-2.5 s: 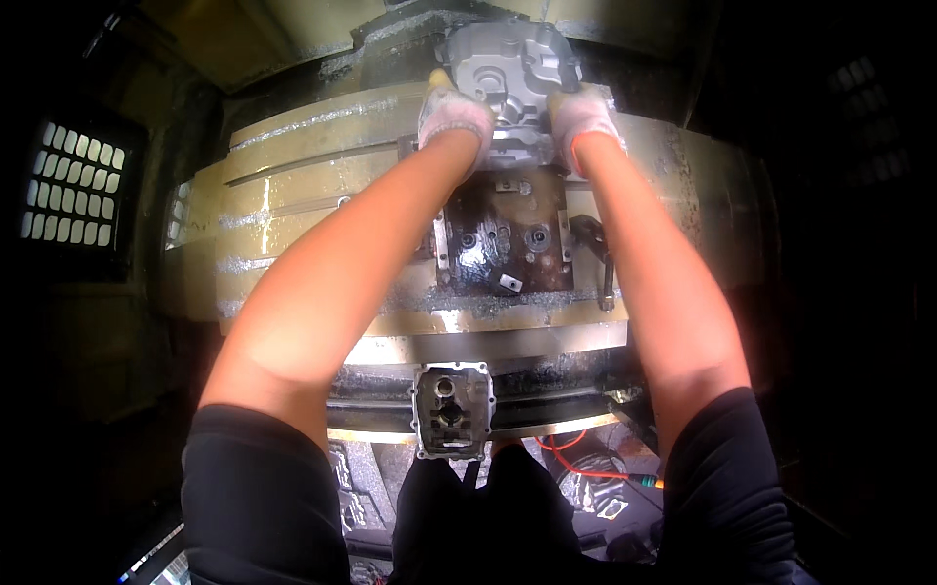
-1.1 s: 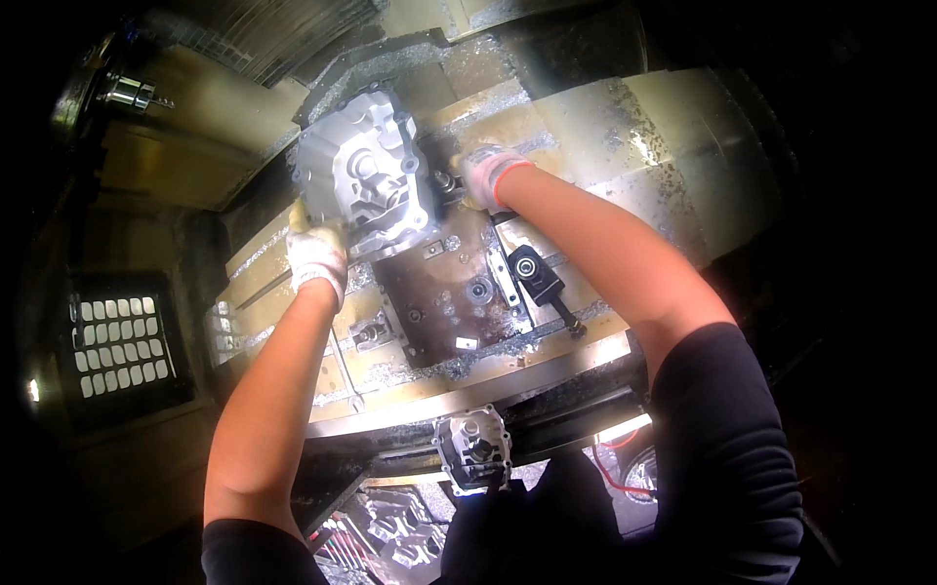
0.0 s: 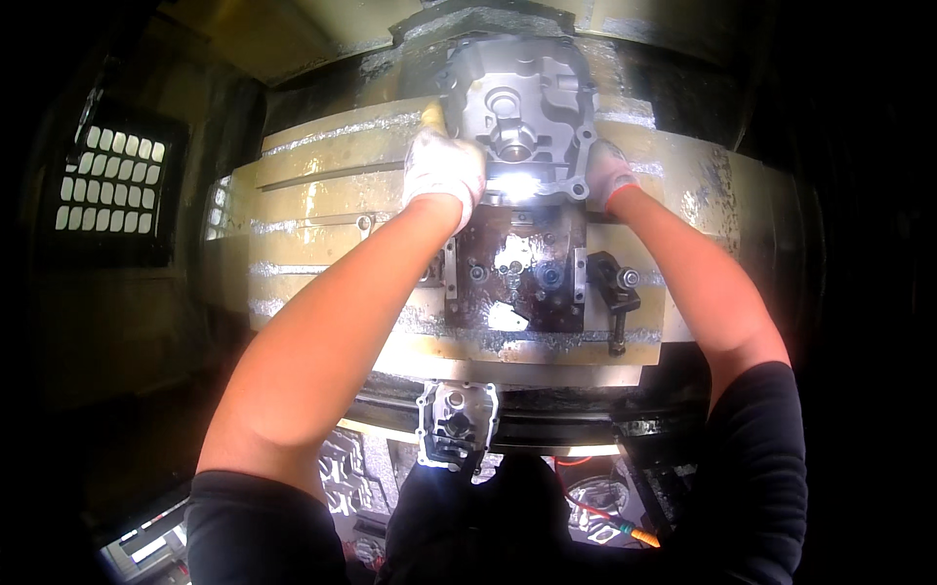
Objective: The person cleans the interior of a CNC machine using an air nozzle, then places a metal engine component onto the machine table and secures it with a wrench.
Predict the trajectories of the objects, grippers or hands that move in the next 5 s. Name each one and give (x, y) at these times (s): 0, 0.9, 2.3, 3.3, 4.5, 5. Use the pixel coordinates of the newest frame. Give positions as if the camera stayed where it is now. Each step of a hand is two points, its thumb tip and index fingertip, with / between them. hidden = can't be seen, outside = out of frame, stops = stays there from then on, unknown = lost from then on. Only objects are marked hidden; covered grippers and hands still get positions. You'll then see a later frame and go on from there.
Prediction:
gray cast engine cover with closed top: (520, 120) (553, 109) (549, 103) (549, 115) (549, 140) (549, 140)
wide black clamp block with nut: hidden (453, 174) (464, 156) (465, 153) (454, 159) (462, 160)
left hand: (449, 147)/(438, 120) (440, 132)/(427, 126) (476, 186)/(470, 154) (482, 161)/(467, 160) (474, 163)/(455, 138) (466, 187)/(457, 140)
right hand: (574, 179)/(578, 153) (533, 125)/(558, 95) (533, 127)/(553, 100) (530, 125)/(551, 101) (537, 127)/(560, 96) (531, 126)/(560, 94)

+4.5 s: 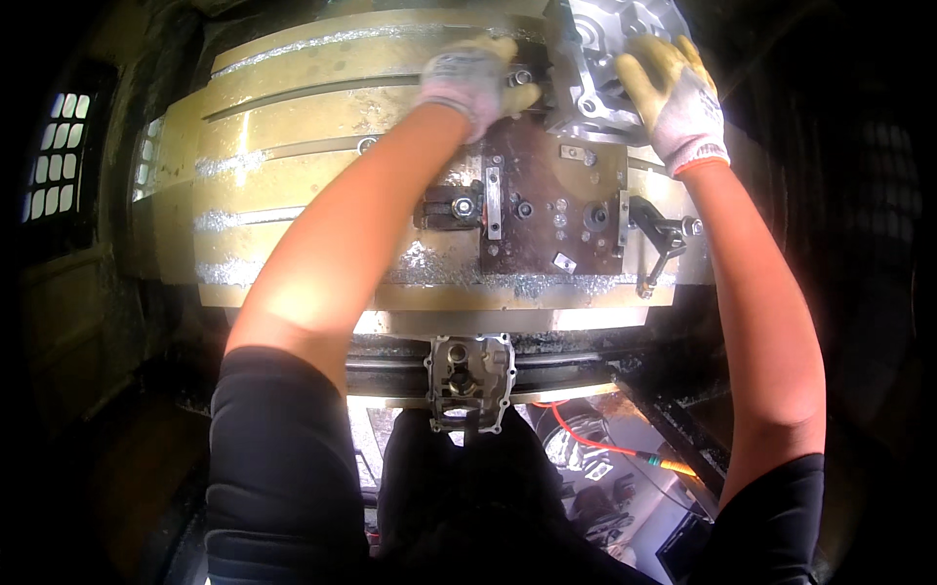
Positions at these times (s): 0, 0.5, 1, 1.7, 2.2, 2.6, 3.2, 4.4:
left hand: (526, 90)/(496, 60) (502, 116)/(486, 63) (508, 113)/(491, 59) (532, 88)/(524, 77) (432, 117)/(416, 100) (325, 389)/(321, 398) (363, 462)/(365, 469) (375, 435)/(375, 448)
right hand: (623, 69)/(638, 43) (619, 66)/(640, 42) (621, 64)/(639, 41) (627, 60)/(639, 37) (650, 61)/(666, 28) (655, 164)/(655, 132) (534, 184)/(571, 138) (612, 380)/(614, 380)

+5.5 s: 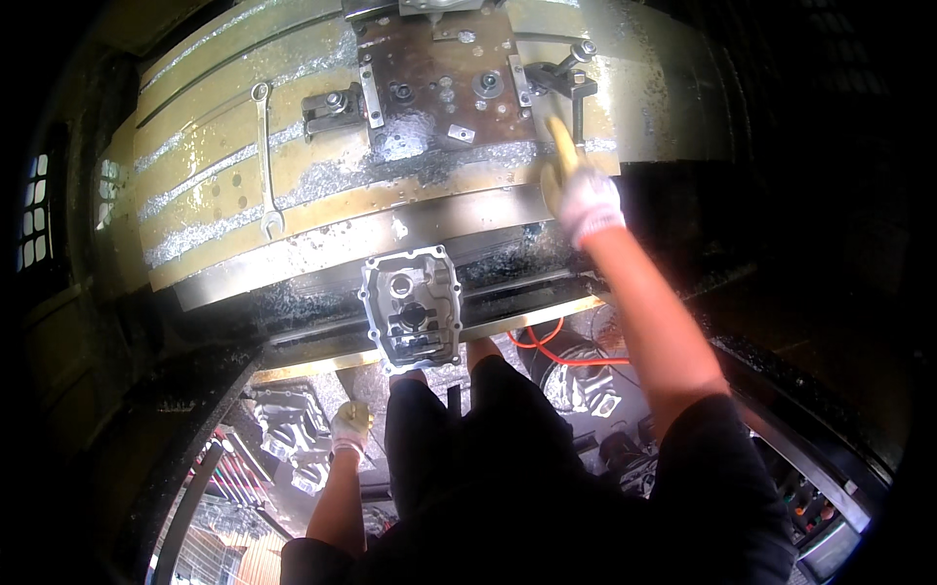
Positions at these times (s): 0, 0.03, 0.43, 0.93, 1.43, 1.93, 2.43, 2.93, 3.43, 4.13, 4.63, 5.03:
silver engine housing with round flange: (411, 307) (411, 307) (411, 307) (411, 307) (411, 307) (412, 309) (405, 338) (489, 343) (499, 302) (419, 176) (399, 72) (414, 56)
left hand: (358, 403)/(365, 408) (358, 403)/(365, 408) (369, 413)/(374, 420) (364, 402)/(371, 405) (391, 371)/(375, 352) (416, 342)/(403, 328) (409, 380)/(402, 359) (485, 388)/(509, 373) (439, 339)/(455, 357) (447, 204)/(424, 177) (410, 66)/(393, 77) (434, 67)/(415, 65)
right hand: (557, 174)/(557, 123) (556, 162)/(553, 104) (546, 133)/(527, 84) (560, 203)/(574, 199) (508, 277)/(508, 275) (468, 241)/(464, 251) (527, 317)/(502, 294) (585, 389)/(589, 335) (563, 290)/(568, 272) (543, 138)/(550, 132) (495, 10)/(500, 15) (499, 5)/(499, 12)

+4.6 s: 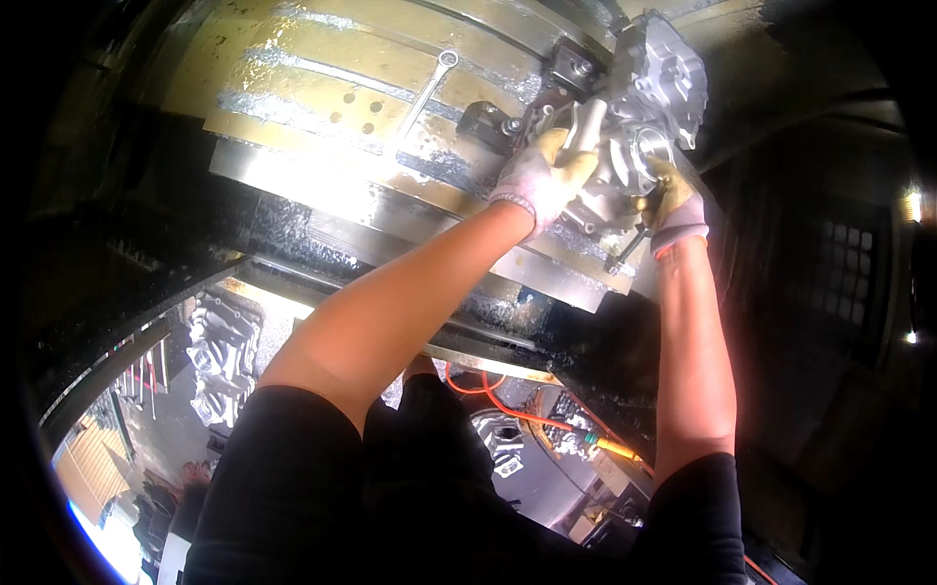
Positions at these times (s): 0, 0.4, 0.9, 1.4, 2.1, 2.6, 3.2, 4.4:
silver engine housing with round flange: (603, 165) (604, 155) (599, 159) (600, 165) (634, 201) (624, 196) (622, 187) (613, 191)
long black strap clamp with support bolt: (632, 246) (632, 246) (632, 246) (632, 246) (632, 246) (629, 215) (660, 208) (676, 212)
left hand: (601, 161)/(563, 145) (593, 162)/(573, 145) (595, 160)/(559, 136) (588, 165)/(561, 154) (686, 185)/(695, 147) (654, 172)/(661, 164) (662, 175)/(661, 155) (669, 178)/(665, 155)
right hand: (651, 158)/(644, 157) (651, 153)/(641, 152) (652, 158)/(639, 156) (645, 167)/(638, 173) (671, 229)/(648, 232) (628, 205)/(606, 200) (658, 206)/(663, 190) (659, 205)/(663, 206)

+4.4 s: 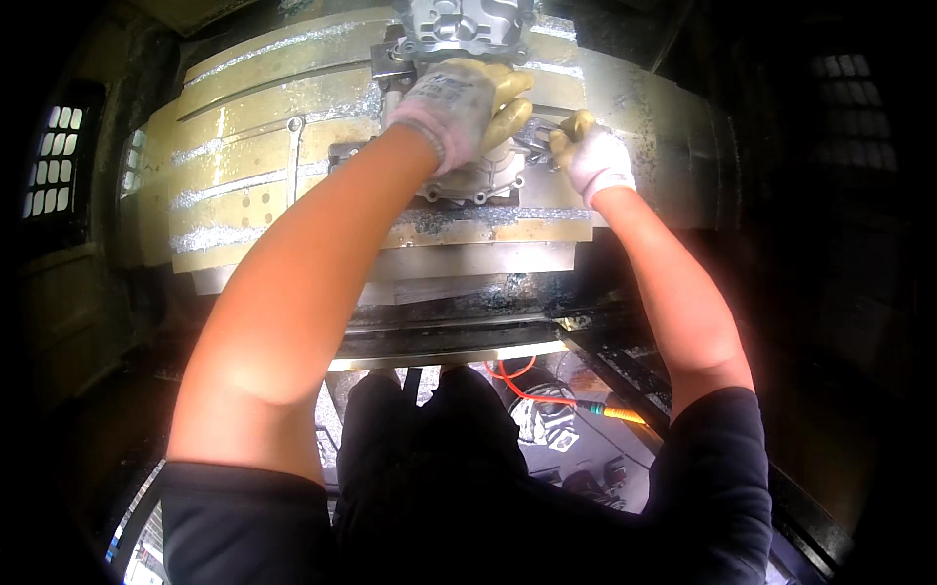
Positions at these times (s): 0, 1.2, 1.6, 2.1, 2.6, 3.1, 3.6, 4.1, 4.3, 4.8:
silver engine housing with round flange: (471, 158) (452, 145) stops
silver combination wrench: (293, 164) (293, 164) (293, 164) (293, 164) (300, 177) (317, 134) (587, 64) (545, 34) (548, 37) (636, 75)
long black strap clamp with support bolt: (545, 142) hidden hidden hidden (570, 150) stops
short black slotted clamp with nut: (344, 155) (356, 158) (369, 158) stops
left hand: (522, 107)/(516, 82) (353, 179)/(358, 149) (344, 190)/(369, 159) (369, 161)/(368, 152) (294, 212)/(279, 213) (328, 183)/(328, 197) outside outside outside outside
right hand: (552, 136)/(567, 131) (427, 75)/(432, 37) (434, 78)/(434, 39) (432, 79)/(433, 38) (419, 78)/(439, 35) (432, 65)/(453, 28) (556, 75)/(543, 77) (525, 57)/(516, 50) (526, 56)/(518, 48) (631, 75)/(611, 82)

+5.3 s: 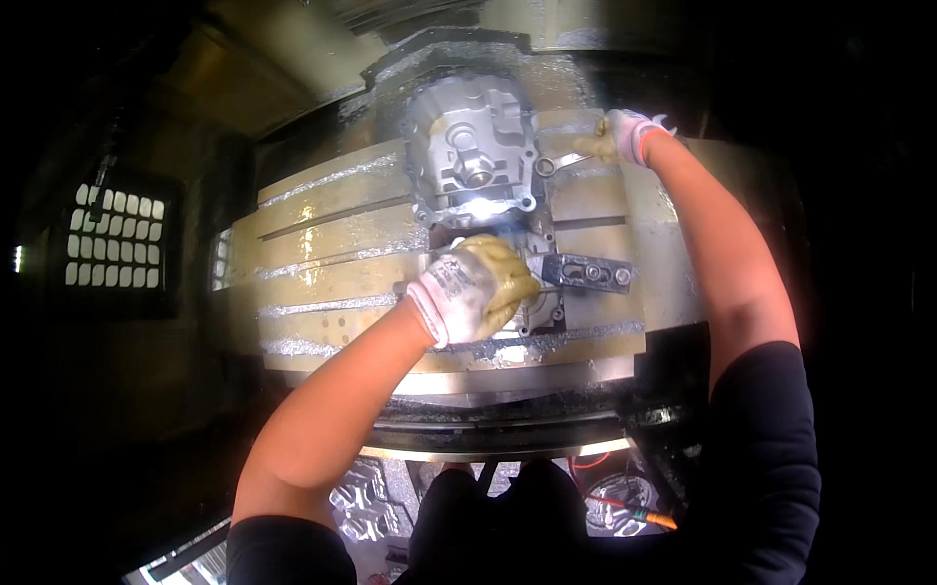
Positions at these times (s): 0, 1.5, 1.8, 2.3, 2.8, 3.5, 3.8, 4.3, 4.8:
silver combination wrench: (593, 149) (598, 166) (656, 242) hidden hidden (409, 490) (415, 389) (436, 366) (355, 314)
left hand: (512, 301)/(525, 291) (517, 294)/(525, 286) (524, 276)/(527, 263) (386, 510)/(382, 498) (405, 555)/(404, 550) (419, 459)/(448, 458) (433, 358)/(447, 361) (461, 337)/(471, 342) (335, 311)/(341, 304)
right hand: (579, 150)/(608, 149) (596, 163)/(623, 153) (658, 231)/(688, 224) (521, 289)/(560, 251) (489, 348)/(499, 370) (447, 494)/(458, 501) (418, 318)/(426, 262) (427, 296)/(436, 244) (425, 303)/(430, 251)

